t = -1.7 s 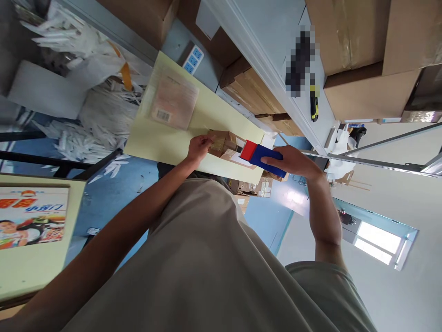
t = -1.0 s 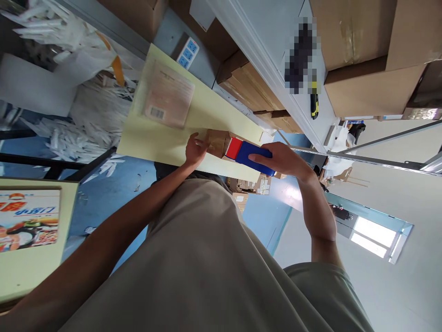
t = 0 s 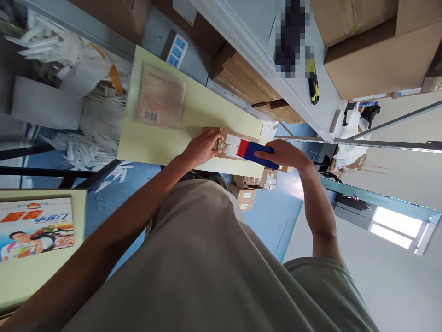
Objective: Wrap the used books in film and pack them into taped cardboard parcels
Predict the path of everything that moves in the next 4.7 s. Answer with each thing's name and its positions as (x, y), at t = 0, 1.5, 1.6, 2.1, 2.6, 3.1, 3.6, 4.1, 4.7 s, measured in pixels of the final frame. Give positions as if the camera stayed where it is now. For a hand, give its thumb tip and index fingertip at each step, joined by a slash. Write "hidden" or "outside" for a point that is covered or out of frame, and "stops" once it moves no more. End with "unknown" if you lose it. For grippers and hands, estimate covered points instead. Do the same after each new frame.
small cardboard box: (228, 145) (242, 150) (238, 148) (235, 148) (236, 149) (272, 156) (272, 156) (272, 156) (251, 151)
blue and orange tape dispenser: (258, 154) (276, 169) (279, 170) (263, 166) (260, 161) (316, 128) (329, 97) (330, 102) (330, 102)
left hand: (219, 151)/(222, 142) (227, 139)/(223, 140) (223, 137)/(219, 138) (220, 138)/(216, 138) (220, 141)/(215, 141) (310, 139)/(317, 130) (324, 133)/(330, 127) (223, 143)/(222, 139) (224, 143)/(217, 139)
right hand: (253, 154)/(267, 161) (273, 168)/(277, 175) (276, 169)/(280, 175) (263, 166)/(264, 169) (257, 164)/(258, 164) (306, 138)/(307, 134) (325, 105)/(324, 97) (252, 160)/(255, 151) (250, 153)/(247, 155)

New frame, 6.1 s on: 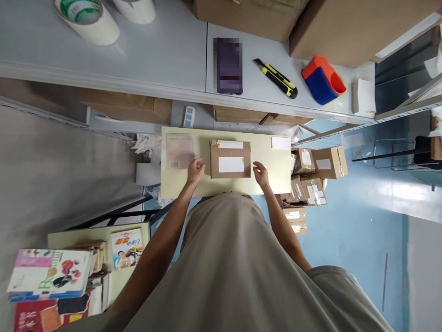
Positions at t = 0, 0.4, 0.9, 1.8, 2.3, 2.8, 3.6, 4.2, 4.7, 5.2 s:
small cardboard box: (230, 160) (234, 154) (238, 161) (238, 160) (239, 157) stops
film-wrapped book: (180, 150) (180, 150) (180, 150) (180, 150) (180, 150) (179, 151) (197, 145) (250, 132) (247, 155) (246, 157)
left hand: (206, 164)/(207, 159) (211, 159)/(207, 151) (220, 167)/(212, 163) (222, 170)/(211, 162) (178, 163)/(174, 159) (179, 165)/(177, 156) (178, 146)/(179, 150) (236, 139)/(230, 135) (233, 153)/(238, 151) (231, 157)/(235, 155)
right hand: (254, 166)/(252, 163) (256, 157)/(256, 153) (256, 162)/(256, 164) (263, 160)/(261, 163) (218, 164)/(219, 154) (183, 154)/(186, 153) (209, 161)/(209, 155) (247, 153)/(246, 148) (253, 164)/(256, 152) (257, 162)/(259, 151)

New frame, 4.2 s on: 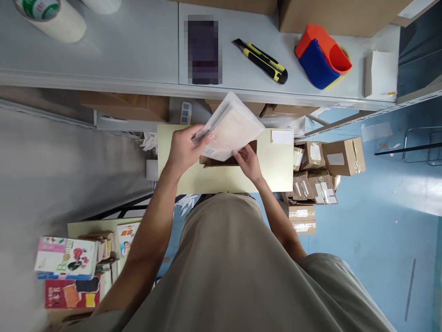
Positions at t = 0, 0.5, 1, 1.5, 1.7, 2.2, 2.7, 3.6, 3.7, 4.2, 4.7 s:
film-wrapped book: (229, 127) (236, 153) (235, 154) (219, 152) (219, 152) (219, 152) hidden hidden hidden hidden hidden
left hand: (215, 136)/(212, 132) (224, 150)/(230, 147) (222, 154)/(228, 151) (197, 159)/(194, 152) (211, 163)/(207, 153) (213, 157)/(207, 138) (211, 156)/(210, 154) (216, 160)/(212, 160) (215, 160)/(212, 160) (259, 116)/(262, 114) (275, 116)/(282, 116)
right hand: (234, 151)/(235, 145) (248, 161)/(251, 148) (250, 159)/(253, 147) (241, 167)/(244, 157) (240, 168)/(241, 161) (248, 156)/(252, 141) (248, 154)/(246, 153) (252, 159)/(252, 162) (252, 159)/(251, 162) (304, 107)/(303, 96) (313, 77)/(317, 71)

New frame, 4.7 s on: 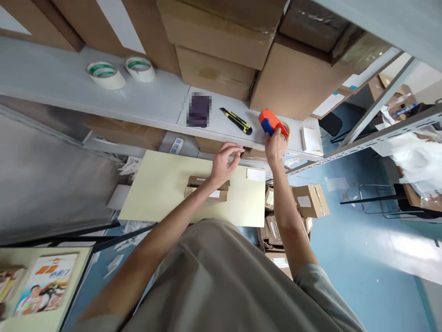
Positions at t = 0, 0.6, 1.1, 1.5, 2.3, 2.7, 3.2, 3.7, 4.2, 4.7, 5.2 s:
small cardboard box: (207, 189) (207, 189) (207, 189) (207, 189) (196, 188) (197, 188) (204, 189) (200, 190) (204, 190) (202, 191) (207, 194)
blue and orange tape dispenser: (272, 125) (207, 179) (179, 195) (177, 198) (179, 185) (184, 185) (183, 185) (186, 187) (189, 190) (212, 192) (215, 192)
left hand: (238, 153)/(244, 154) (194, 193)/(197, 192) (157, 181)/(171, 185) (161, 185)/(169, 191) (182, 181)/(180, 187) (183, 180)/(183, 186) (192, 188)/(192, 190) (195, 198)/(192, 183) (197, 196)/(201, 190) (199, 198)/(197, 190) (195, 189)/(194, 192)
right hand: (269, 135)/(272, 133) (197, 189)/(207, 186) (171, 206)/(188, 199) (167, 204)/(188, 203) (173, 189)/(188, 188) (178, 186)/(193, 188) (175, 186)/(192, 187) (178, 187)/(195, 189) (183, 191)/(198, 191) (207, 193)/(220, 190) (209, 194)/(217, 189)

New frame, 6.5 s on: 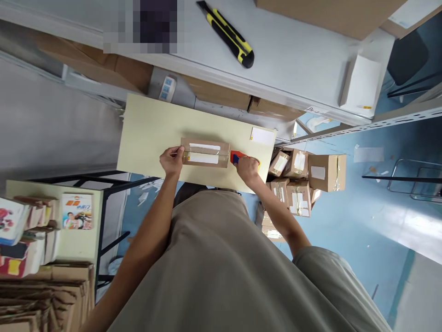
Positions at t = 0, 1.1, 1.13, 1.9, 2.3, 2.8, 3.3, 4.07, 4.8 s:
small cardboard box: (205, 153) (198, 159) (198, 159) (204, 152) (199, 152) (192, 139) (197, 144) stops
blue and orange tape dispenser: (242, 160) (296, 51) (296, 50) (295, 64) stops
left hand: (182, 147)/(181, 149) (270, 93)/(278, 91) (266, 96)/(273, 94) (198, 152)/(185, 152) (183, 147)/(184, 155) (175, 141)/(179, 144) (173, 156)/(178, 154) (232, 151)/(237, 145) (249, 145)/(250, 144)
right hand: (236, 165)/(242, 164) (293, 69)/(296, 52) (293, 69)/(297, 51) (216, 153)/(228, 157) (221, 151)/(227, 160) (221, 155)/(222, 156) (219, 166)/(217, 168) (263, 152)/(264, 151) (267, 146)/(268, 145)

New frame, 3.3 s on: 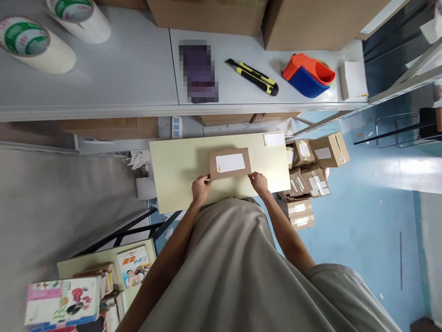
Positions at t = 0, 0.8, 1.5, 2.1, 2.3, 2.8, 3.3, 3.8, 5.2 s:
white shipping label: (274, 139) (274, 139) (272, 138) (274, 137) (274, 136) (279, 135) (290, 135) (286, 137) (292, 158)
left hand: (210, 180)/(213, 177) (259, 158)/(260, 152) (264, 149)/(265, 147) (269, 138)/(265, 142) (269, 137)/(266, 141) (276, 136)/(276, 139) (281, 145)/(280, 137) (279, 146)/(279, 136) (286, 170)/(276, 172)
right hand: (250, 175)/(248, 177) (279, 151)/(279, 149) (279, 145)/(279, 143) (279, 145)/(278, 144) (278, 145)/(279, 142) (274, 140)/(275, 133) (297, 133)/(291, 135) (293, 134)/(287, 139) (303, 152)/(294, 161)

